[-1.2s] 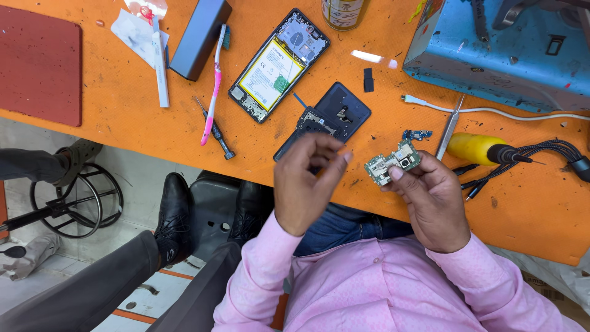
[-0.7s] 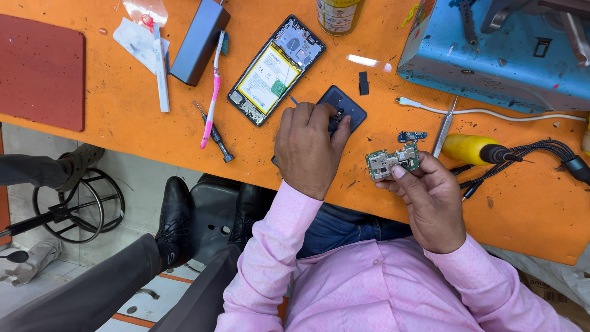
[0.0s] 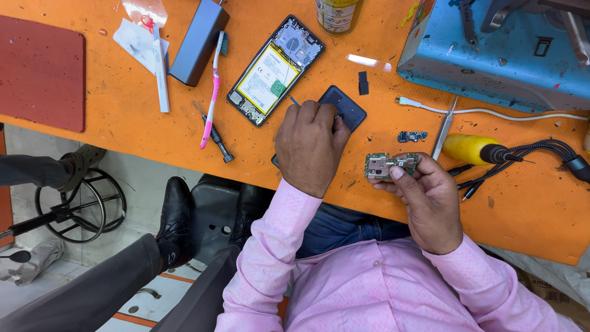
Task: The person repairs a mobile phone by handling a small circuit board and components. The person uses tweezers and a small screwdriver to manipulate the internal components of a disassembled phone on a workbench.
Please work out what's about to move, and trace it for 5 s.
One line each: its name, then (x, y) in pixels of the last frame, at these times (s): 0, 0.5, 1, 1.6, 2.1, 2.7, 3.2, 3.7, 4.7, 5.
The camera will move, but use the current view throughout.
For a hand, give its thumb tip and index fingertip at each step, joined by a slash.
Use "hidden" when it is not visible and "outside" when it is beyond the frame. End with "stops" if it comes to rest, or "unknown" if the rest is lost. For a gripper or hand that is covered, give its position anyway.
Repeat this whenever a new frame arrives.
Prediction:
green phone motherboard with metal shields: (392, 166) (392, 166) (403, 151) (400, 145) (391, 152) (388, 157) (390, 165) (394, 169) (402, 187) (403, 191)
small black camera module with flex cable: hidden hidden (375, 157) (372, 167) (368, 180) (368, 186) (367, 183) (379, 184) hidden hidden
left hand: (338, 120)/(330, 117) (335, 118)/(330, 108) (364, 158)/(365, 149) (363, 170)/(361, 158) (356, 185)/(363, 171) (357, 190)/(363, 177) (351, 183)/(352, 173) (363, 190)/(366, 178) (369, 200)/(372, 188) (371, 202)/(374, 190)
right hand: (398, 170)/(390, 166) (397, 171)/(392, 165) (395, 167)/(398, 150) (381, 167)/(397, 142) (376, 174)/(389, 149) (377, 180)/(385, 160) (389, 175)/(389, 165) (390, 183)/(384, 170) (385, 194)/(387, 180) (386, 196)/(390, 183)

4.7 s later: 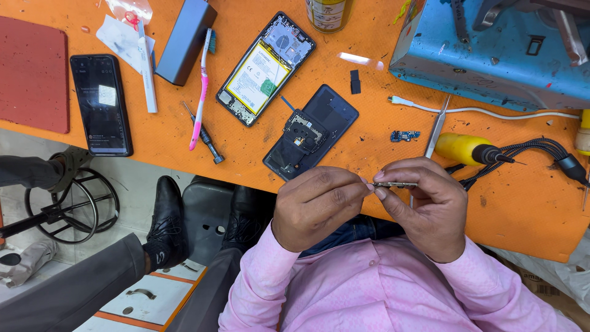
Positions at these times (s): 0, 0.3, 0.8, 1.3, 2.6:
green phone motherboard with metal shields: (395, 184) (397, 189) (402, 189) (401, 169) (365, 181)
small black camera module with flex cable: hidden hidden hidden (382, 181) (358, 179)
left hand: (363, 199)/(366, 187) (365, 201)/(368, 189) (370, 200)/(369, 189) (372, 191)/(367, 176) (353, 202)/(337, 168)
right hand: (379, 192)/(381, 178) (380, 194)/(384, 181) (385, 192)/(389, 183) (396, 182)/(394, 170) (384, 185)/(369, 170)

